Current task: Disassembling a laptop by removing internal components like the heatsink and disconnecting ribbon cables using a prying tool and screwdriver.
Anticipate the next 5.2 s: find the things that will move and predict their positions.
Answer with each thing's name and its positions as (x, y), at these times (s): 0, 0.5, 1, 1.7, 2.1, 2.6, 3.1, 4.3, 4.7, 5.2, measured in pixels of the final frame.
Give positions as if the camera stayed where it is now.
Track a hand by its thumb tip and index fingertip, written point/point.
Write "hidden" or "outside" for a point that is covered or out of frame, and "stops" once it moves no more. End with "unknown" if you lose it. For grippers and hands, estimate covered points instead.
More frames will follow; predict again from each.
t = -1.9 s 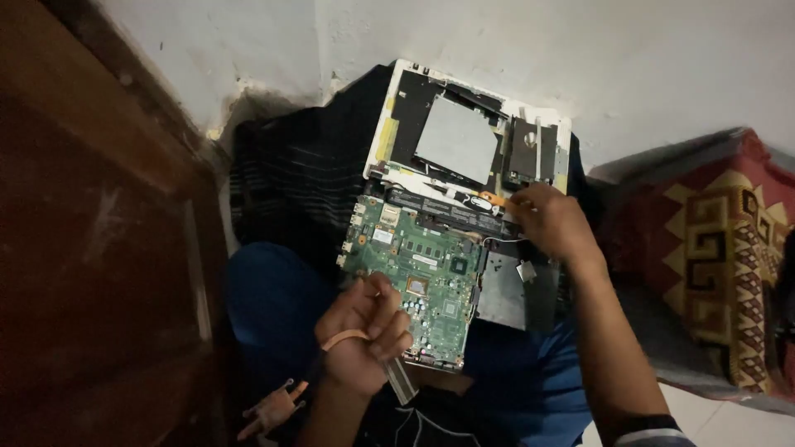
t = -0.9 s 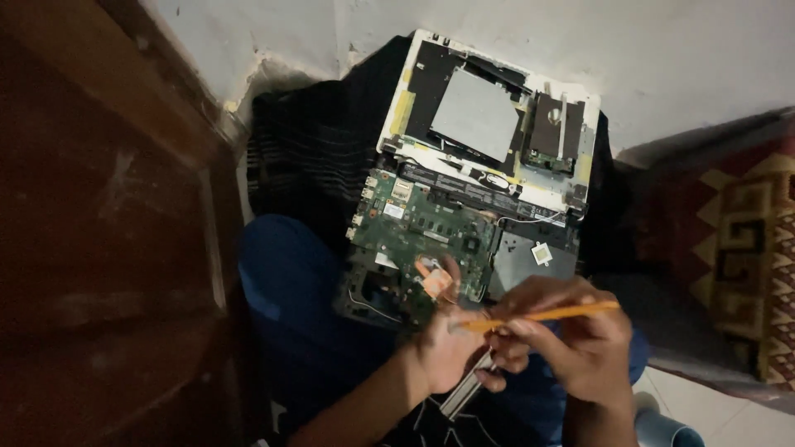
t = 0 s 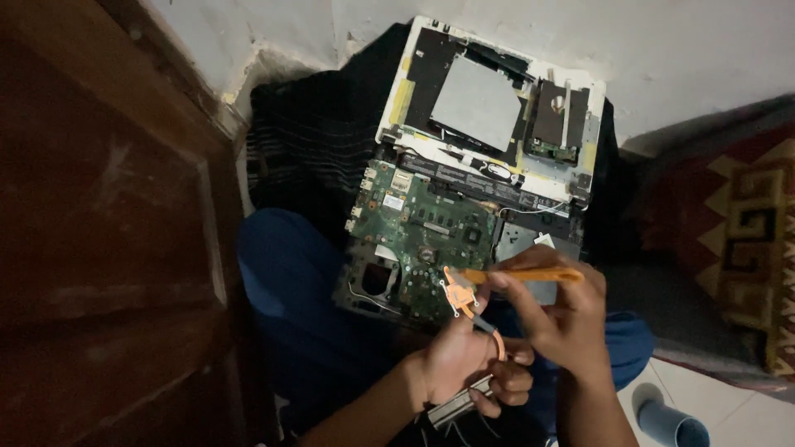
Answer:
copper heatsink with pipe and fins: (499, 344) (496, 340) (491, 336) (451, 327) (449, 284) (473, 302) (448, 250) (513, 259) (506, 280) (495, 264)
orange-handled brush: (519, 276) (538, 298) (550, 289) (582, 290) (563, 306) (579, 337) (560, 399) (531, 368) (523, 367) (516, 360)
small piece of black tape: (483, 324) (479, 320) (474, 318) (467, 301) (463, 290) (470, 291) (478, 291) (501, 301) (488, 299) (484, 300)
left hand: (488, 282)/(503, 356) (480, 287)/(513, 352) (464, 271)/(514, 343) (437, 262)/(458, 309) (444, 274)/(442, 287) (463, 300)/(474, 294) (469, 302)/(480, 270) (493, 308)/(494, 281) (490, 310)/(482, 289) (474, 294)/(474, 283)
right hand: (496, 283)/(503, 270) (502, 304)/(516, 296) (526, 299)/(540, 280) (567, 287)/(571, 284) (573, 327)/(533, 281) (533, 323)/(533, 310) (514, 328)/(518, 322) (486, 347)/(501, 343) (482, 338)/(497, 327) (474, 334)/(486, 326)

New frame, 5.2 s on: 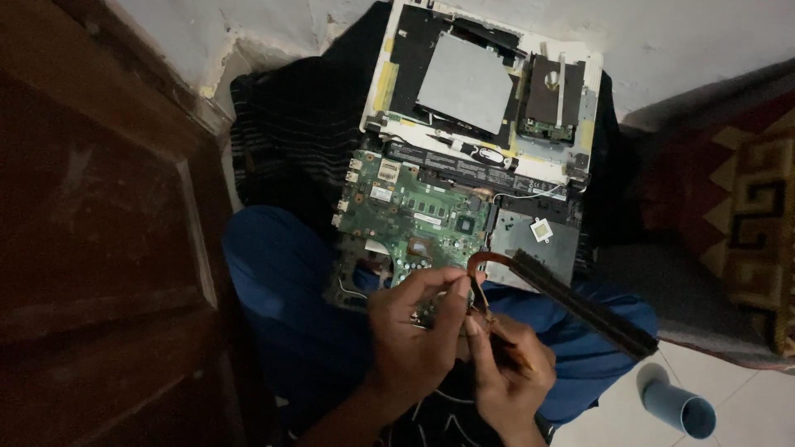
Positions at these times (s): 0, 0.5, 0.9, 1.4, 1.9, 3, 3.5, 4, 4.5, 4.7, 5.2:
copper heatsink with pipe and fins: (489, 257) (478, 251) (475, 256) (440, 260) (432, 259) (446, 261) (438, 259) (433, 253) stops
orange-handled brush: (514, 355) (501, 361) (500, 367) (552, 347) (522, 378) (490, 344) (499, 369) (472, 356) (485, 351) (492, 352) (537, 343)
small piece of black tape: (478, 296) (471, 292) (472, 295) (466, 313) (470, 298) hidden hidden hidden hidden hidden (481, 288)
left hand: (465, 292)/(465, 280) (456, 292)/(453, 283) (468, 303)/(456, 290) (446, 283)/(465, 260) (458, 277)/(464, 261) (457, 285)/(470, 266) (450, 282)/(464, 258) (448, 272)/(453, 252) (441, 280)/(447, 244) (444, 280)/(450, 247) (442, 278)/(456, 252)
right hand: (471, 329)/(483, 321) (476, 335)/(481, 329) (476, 344)/(478, 331) (512, 340)/(501, 333) (475, 325)/(482, 301) (471, 314)/(477, 286) (472, 326)/(466, 296) (457, 311)/(462, 286) (465, 309)/(469, 288) (470, 305)/(473, 290) (495, 295)/(498, 284)

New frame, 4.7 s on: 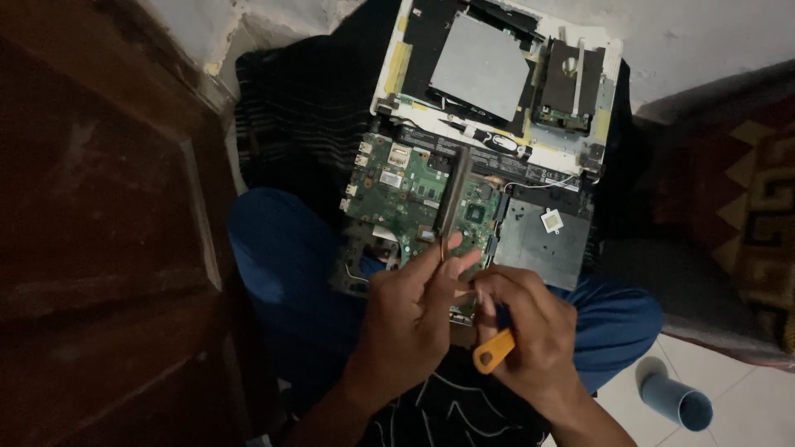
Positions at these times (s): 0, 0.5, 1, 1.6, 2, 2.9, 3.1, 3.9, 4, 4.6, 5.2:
copper heatsink with pipe and fins: (443, 246) (439, 248) (414, 239) (432, 257) (451, 266) (463, 277) (462, 277) (464, 282) (467, 283) (394, 256) (361, 244)
orange-handled brush: (499, 346) (546, 338) (666, 297) (610, 310) (593, 328) (581, 325) (585, 327) (573, 334) (572, 335) (642, 141) (564, 113)
small piece of black tape: hidden (489, 281) (577, 256) (529, 279) (521, 289) (526, 293) (529, 294) (524, 297) (524, 298) hidden hidden
left hand: (454, 272)/(460, 238) (452, 271)/(467, 244) (426, 261)/(440, 233) (473, 282)/(459, 264) (516, 302)/(475, 278) (520, 305)/(496, 305) (516, 306)/(497, 299) (513, 304)/(483, 301) (513, 305)/(496, 297) (440, 279)/(421, 273) (403, 258)/(403, 261)
right hand: (478, 298)/(482, 283) (503, 288)/(508, 277) (611, 266)/(605, 261) (559, 282)/(547, 266) (539, 302)/(526, 289) (539, 292)/(528, 298) (548, 295)/(539, 294) (534, 301)/(527, 295) (531, 306)/(525, 301) (618, 128)/(623, 122) (565, 134)/(557, 99)

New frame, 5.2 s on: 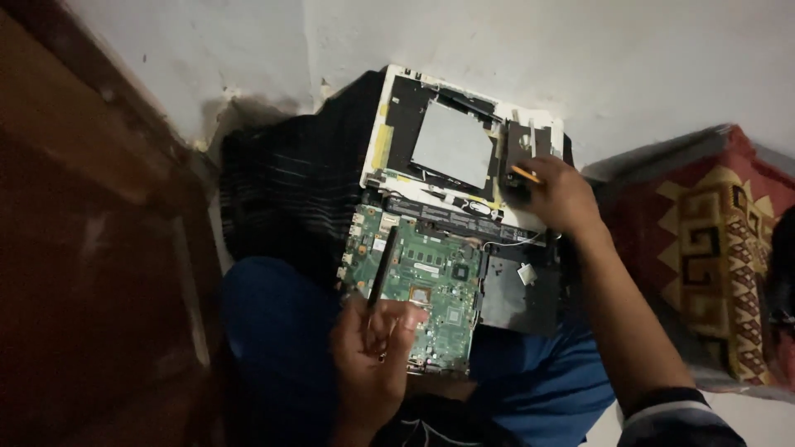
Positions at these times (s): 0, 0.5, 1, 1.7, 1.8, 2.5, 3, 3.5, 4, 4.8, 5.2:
copper heatsink with pipe and fins: (370, 310) (377, 320) (389, 309) (423, 314) (420, 309) (428, 301) (449, 315) (433, 313) (443, 315) (453, 314) (449, 319)
orange-handled brush: (529, 176) (520, 172) (567, 292) (526, 376) (518, 378) (519, 383) (513, 378) (513, 381) (511, 377) (506, 375) (495, 377)
left hand: (410, 321)/(410, 324) (419, 328)/(398, 344) (387, 316)/(428, 334) (470, 359)/(472, 341) (463, 357)/(466, 341) (458, 353)/(459, 339) (473, 361)/(480, 353) (457, 356)/(469, 349) (458, 353)/(470, 353) (460, 355)/(473, 356) (445, 335)/(468, 345)
right hand: (532, 194)/(522, 164) (533, 190)/(521, 162) (529, 288)/(526, 264) (485, 360)/(480, 348) (478, 364)/(472, 352) (475, 371)/(469, 360) (472, 369)/(476, 368) (472, 372)/(467, 370) (471, 372)/(474, 374) (472, 372)/(476, 379) (460, 379)/(466, 384)

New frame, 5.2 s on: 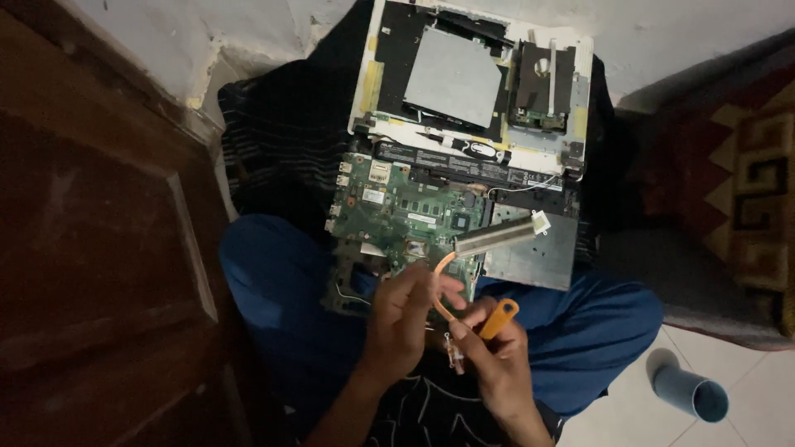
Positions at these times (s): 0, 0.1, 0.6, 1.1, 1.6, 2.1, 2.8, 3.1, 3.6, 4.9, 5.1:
copper heatsink with pipe and fins: (442, 266) (448, 269) (444, 268) (412, 254) (455, 283) (465, 311) (477, 307) (491, 317) (494, 324) (412, 264) (419, 268)
orange-handled brush: (494, 324) (495, 322) (490, 321) (544, 337) (541, 321) (562, 320) (585, 318) (589, 309) (642, 343) (570, 311) (537, 321)
left hand: (432, 281)/(461, 291) (438, 283)/(464, 298) (435, 284)/(462, 296) (393, 271)/(415, 296) (438, 297)/(437, 329) (457, 331)/(434, 354) (467, 325)/(470, 309) (478, 340)/(480, 332) (483, 343)/(477, 337) (399, 287)/(418, 305) (392, 275)/(406, 320)
right hand: (457, 327)/(464, 331) (456, 323)/(469, 333) (450, 323)/(462, 336) (565, 322)/(503, 297) (509, 314)/(509, 290) (530, 307)/(531, 287) (568, 313)/(577, 304) (576, 294)/(572, 295) (646, 322)/(634, 327) (567, 309)/(566, 294) (515, 321)/(519, 306)

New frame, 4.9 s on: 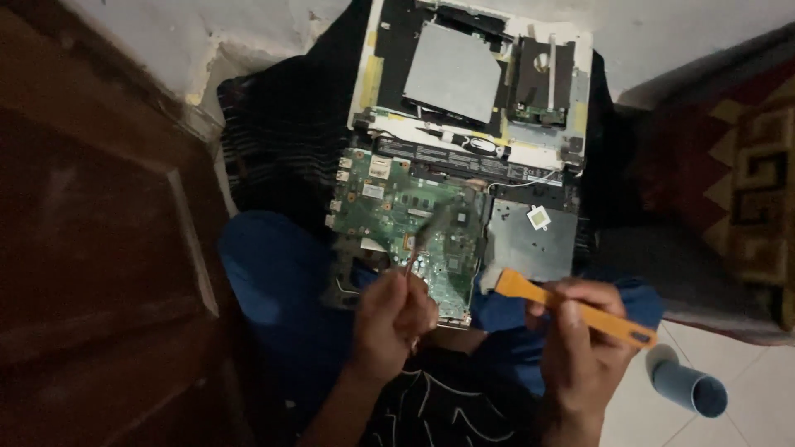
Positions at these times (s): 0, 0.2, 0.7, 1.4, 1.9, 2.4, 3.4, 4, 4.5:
copper heatsink with pipe and fins: (411, 262) (419, 266) (431, 276) (358, 250) (345, 241) (329, 225) (350, 238) (347, 245) (334, 236)
orange-handled brush: (568, 308) (535, 318) (506, 358) (495, 341) (451, 351) (463, 356) (497, 322) (546, 325) (504, 327)
left hand: (398, 285)/(418, 303) (392, 273)/(405, 318) (401, 283)/(425, 307) (346, 256)/(369, 298) (326, 241)/(349, 292) (312, 226)/(334, 282) (338, 241)/(359, 292) (332, 245)/(362, 298) (320, 244)/(352, 290)
right hand: (565, 306)/(564, 291) (514, 318)/(518, 303) (481, 367)/(481, 343) (482, 353)/(477, 336) (440, 368)/(437, 346) (450, 368)/(449, 353) (492, 312)/(484, 304) (549, 319)/(538, 310) (491, 331)/(491, 318)

